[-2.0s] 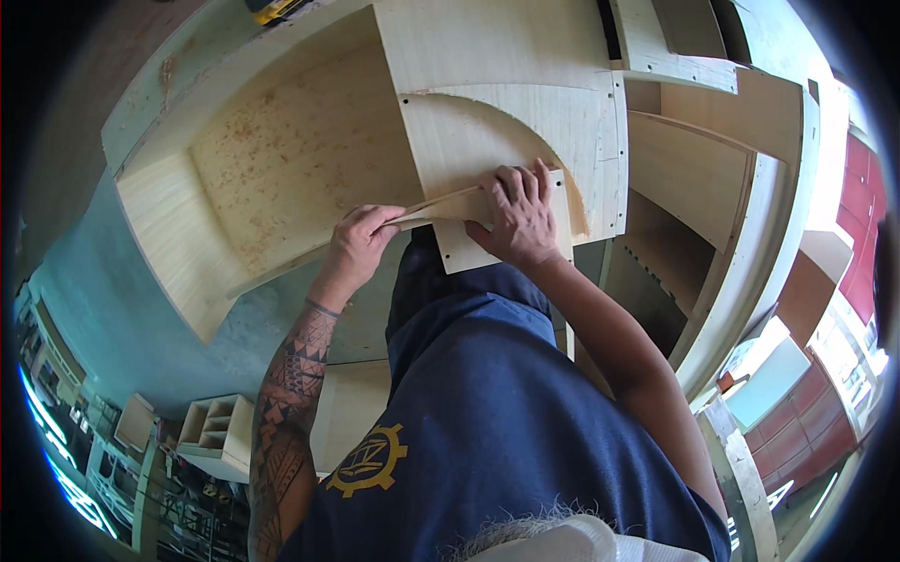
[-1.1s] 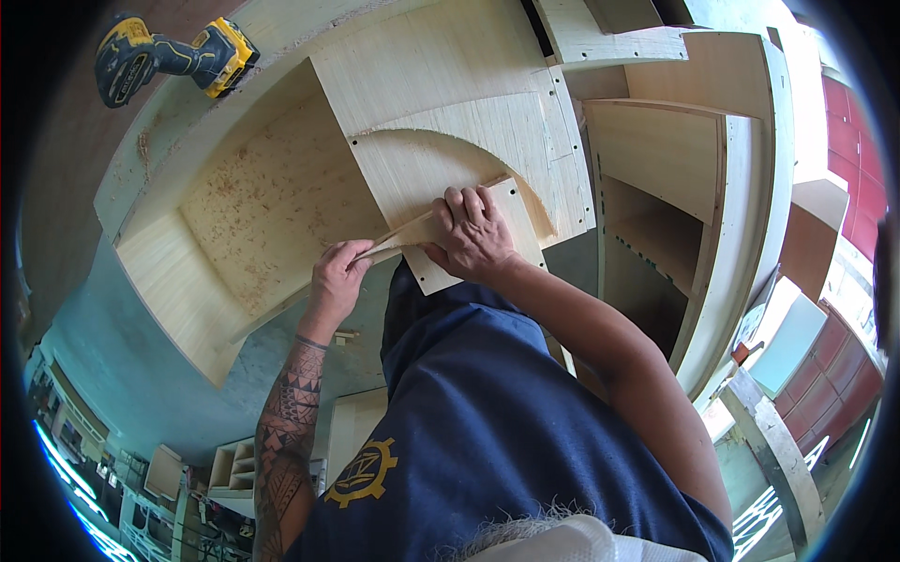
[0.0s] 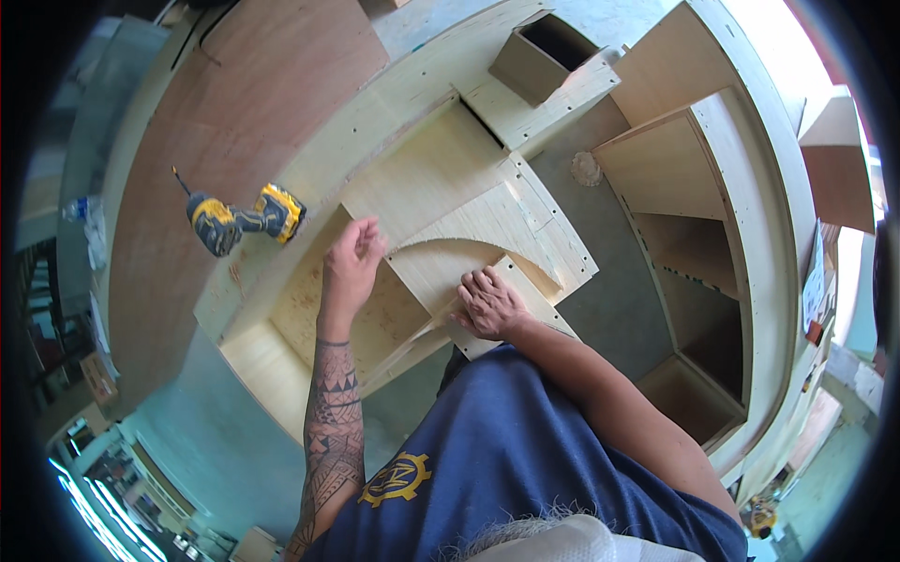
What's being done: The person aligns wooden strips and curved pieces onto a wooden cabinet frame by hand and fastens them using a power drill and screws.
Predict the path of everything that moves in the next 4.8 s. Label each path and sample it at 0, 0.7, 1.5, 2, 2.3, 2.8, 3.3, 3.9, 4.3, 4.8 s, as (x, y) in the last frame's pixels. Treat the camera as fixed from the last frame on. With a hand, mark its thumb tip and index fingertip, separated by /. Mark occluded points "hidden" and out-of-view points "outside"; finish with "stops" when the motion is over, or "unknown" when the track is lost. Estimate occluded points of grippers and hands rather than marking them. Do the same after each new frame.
curved plywood template with long thin legs: (485, 302) (501, 293) (490, 302) (488, 303) (495, 310) (480, 305) (490, 305) stops
left hand: (387, 238)/(380, 222) (559, 56)/(560, 59) (331, 24)/(332, 22) (168, 151)/(166, 152) (179, 148)/(181, 148) (155, 175)/(159, 172) (424, 329)/(418, 322) stops
right hand: (456, 313)/(465, 287) (451, 309)/(458, 292) (470, 314)/(465, 280) (468, 313)/(467, 276) (474, 318)/(473, 280) (463, 318)/(461, 281) (464, 317)/(466, 280) (482, 309)/(484, 261) stops

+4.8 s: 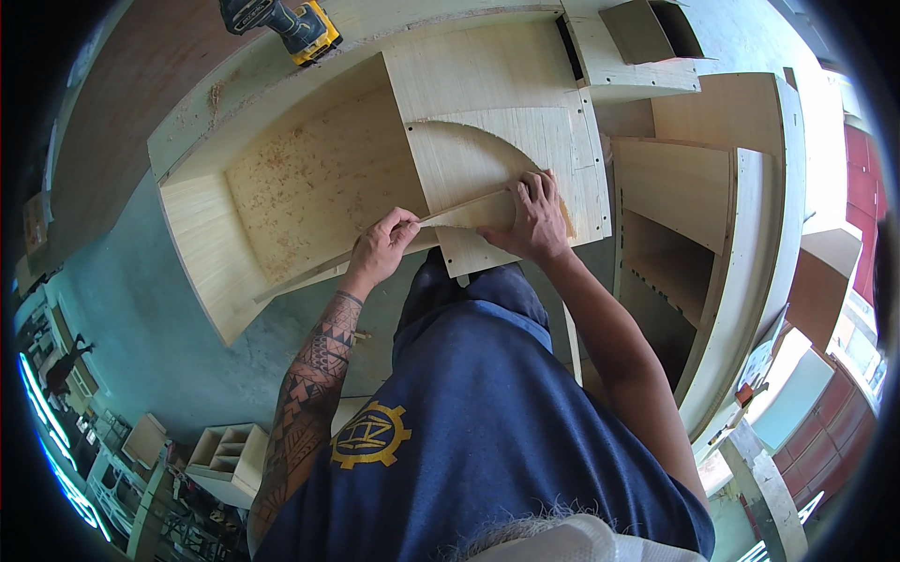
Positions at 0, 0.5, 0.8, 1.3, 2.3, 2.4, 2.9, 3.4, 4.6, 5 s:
yellow and black cordless drill: (280, 18) (280, 18) (280, 18) (267, 13) (401, 303) (411, 306) (421, 294) (429, 289) (493, 262) (501, 254)
curved plywood template with long thin legs: (499, 222) (496, 226) (498, 223) (495, 219) (528, 218) stops
small black screw: hidden hidden hidden hidden hidden (537, 202) (545, 195) (547, 197) (584, 190) (594, 188)
left hand: (417, 220)/(412, 218) (417, 220)/(413, 217) (418, 224)/(410, 219) (295, 29)/(252, 23) (417, 309)/(412, 286) (422, 319)/(425, 300) (437, 304)/(427, 300) (440, 306)/(428, 301) (488, 285)/(472, 273) (503, 269)/(484, 260)
right hand: (485, 226)/(512, 179) (466, 233)/(471, 195) (446, 229)/(463, 201) (443, 230)/(463, 201) (435, 231)/(448, 199) (435, 233)/(447, 201) (436, 232)/(450, 207) (433, 233)/(447, 208) (435, 229)/(439, 203) (436, 230)/(438, 205)

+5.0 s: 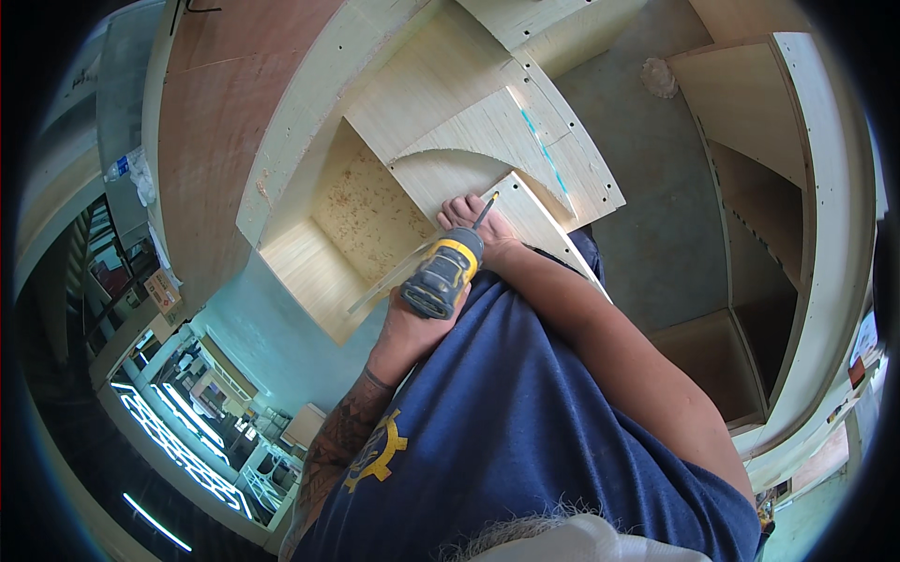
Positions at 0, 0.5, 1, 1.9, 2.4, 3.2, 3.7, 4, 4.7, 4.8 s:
yellow and black cordless drill: (443, 275) (452, 266) (392, 302) (410, 321) (450, 337) (477, 356) (460, 356) (443, 344) (416, 336) (418, 335)
curved plywood template with long thin legs: (515, 211) (515, 210) (501, 228) (508, 173) (499, 166) stops
left hand: (469, 280)/(456, 273) (474, 281)/(460, 269) (417, 305)/(408, 299) (424, 293)/(422, 288) (449, 308)/(446, 307) (474, 330)/(473, 326) (466, 366)/(448, 353) (457, 361)/(438, 348) (437, 337)/(422, 335) (436, 336)/(422, 334)
right hand: (457, 235)/(451, 214) (462, 227)/(452, 209) (467, 219)/(459, 200) (486, 158)/(464, 107) outside outside outside outside (439, 194)/(432, 193) (442, 201)/(437, 199)

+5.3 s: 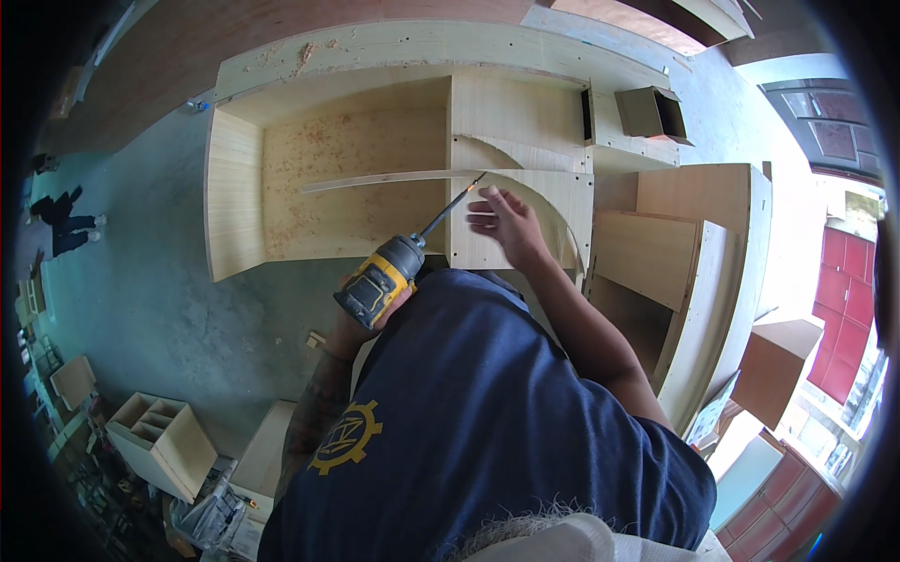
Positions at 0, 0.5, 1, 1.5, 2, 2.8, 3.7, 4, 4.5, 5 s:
yellow and black cordless drill: (380, 284) (350, 303) (338, 315) (327, 288) (323, 278) (297, 314) (315, 301) (318, 297) stops
curved plywood template with long thin legs: (562, 194) (542, 215) (520, 241) (503, 277) (547, 297) (475, 219) (500, 228) stops
small black screw: (481, 177) (432, 187) (420, 207) (428, 197) (433, 192) (383, 188) (405, 194) stops
left hand: (408, 292)/(399, 285) (378, 308)/(372, 299) (364, 317)/(358, 309) (351, 294)/(349, 284) (345, 282)/(348, 260) (320, 309)/(317, 289) (343, 306)/(337, 300) (345, 304)/(339, 298) (350, 304)/(348, 296) (350, 307)/(347, 299)
right hand: (488, 190)/(484, 190) (501, 210)/(496, 190) (481, 230)/(484, 209) (447, 269)/(448, 253) (500, 290)/(502, 273) (416, 210)/(416, 195) (464, 224)/(470, 199) (463, 225)/(471, 200) (452, 222)/(466, 201) (455, 224)/(465, 201)

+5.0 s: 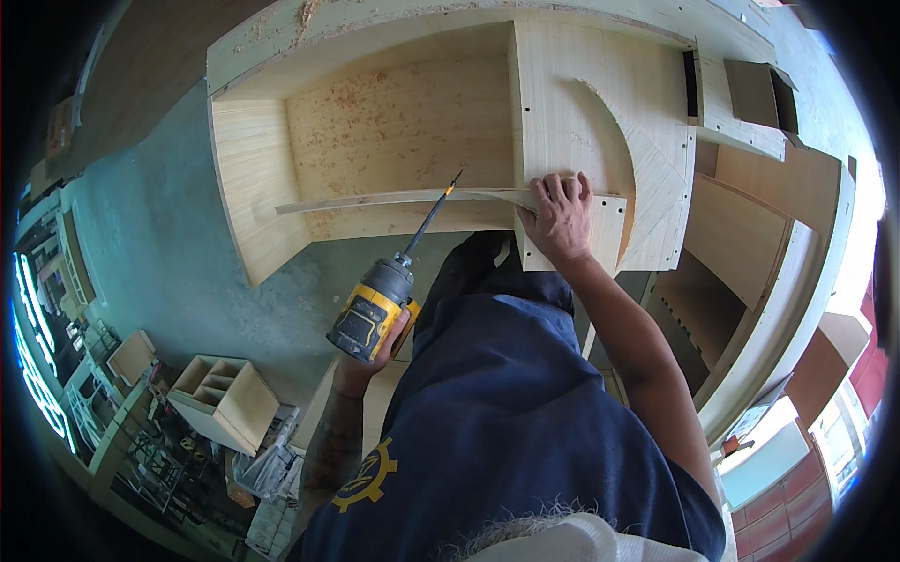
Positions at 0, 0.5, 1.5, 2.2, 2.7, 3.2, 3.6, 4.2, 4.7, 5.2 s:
yellow and black cordless drill: (373, 311) (406, 299) (465, 273) (502, 244) (506, 241) (510, 238) (504, 238) (457, 267) (402, 225) outside
curved plywood template with long thin legs: (578, 223) (577, 222) (565, 220) (566, 222) (567, 220) (565, 220) (566, 220) (566, 217) (571, 214) (560, 201)
small black screw: (458, 176) (501, 193) (525, 195) (537, 192) (534, 192) (532, 191) (531, 192) hidden hidden hidden
left hand: (404, 315)/(401, 306) (423, 315)/(414, 305) (451, 296)/(436, 280) (475, 271)/(457, 255) unknown
right hand: (524, 205)/(535, 179) (519, 204)/(529, 178) (506, 204)/(516, 173) (506, 204)/(515, 175) (507, 202)/(516, 174) (507, 202)/(516, 175) (506, 201)/(515, 174) (512, 192)/(519, 171) (519, 187)/(528, 172) (543, 211)/(573, 170)

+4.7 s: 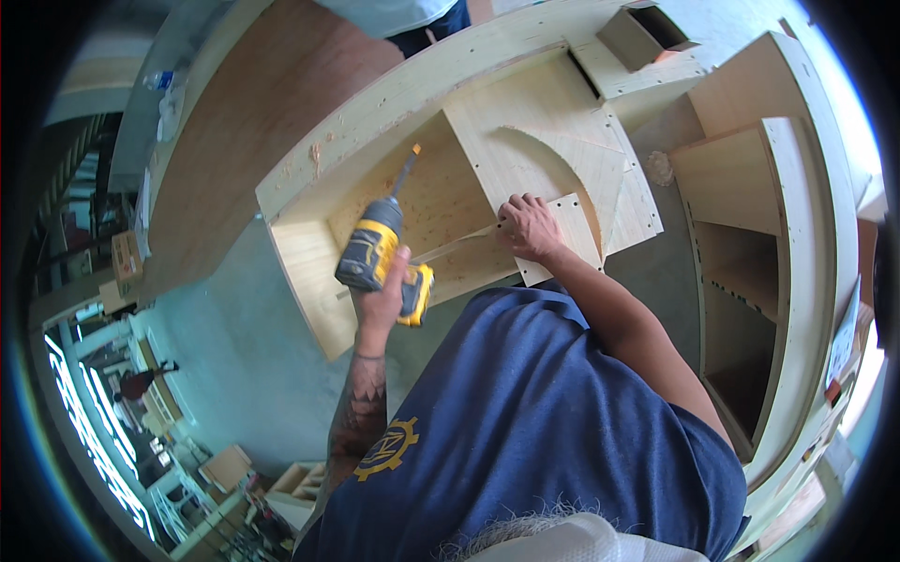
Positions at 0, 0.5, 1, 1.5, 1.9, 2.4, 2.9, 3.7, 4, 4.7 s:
yellow and black cordless drill: (378, 256) (346, 101) (463, 120) stops
curved plywood template with long thin legs: (555, 230) (543, 224) (563, 236) (599, 210) (540, 205) (505, 219) (556, 206) (545, 209) stops
curved plywood corner piece: (595, 164) (595, 164) (595, 164) (595, 164) (595, 164) (619, 178) hidden hidden hidden hidden
left hand: (404, 245)/(397, 235) (371, 76)/(360, 73) (483, 111)/(473, 101) (470, 149)/(450, 135) (490, 233)/(480, 222) (450, 264)/(438, 256) (493, 231)/(484, 219) (480, 235)/(472, 219) (481, 236)/(471, 222) (481, 231)/(472, 231)
right hand: (504, 227)/(507, 212) (536, 239)/(537, 194) (568, 255)/(576, 206) (607, 233)/(621, 184) (559, 207)/(564, 157) (619, 201)/(634, 150) (611, 203)/(622, 172) (604, 261)/(607, 243) (604, 265)/(609, 246) (612, 263)/(612, 261)

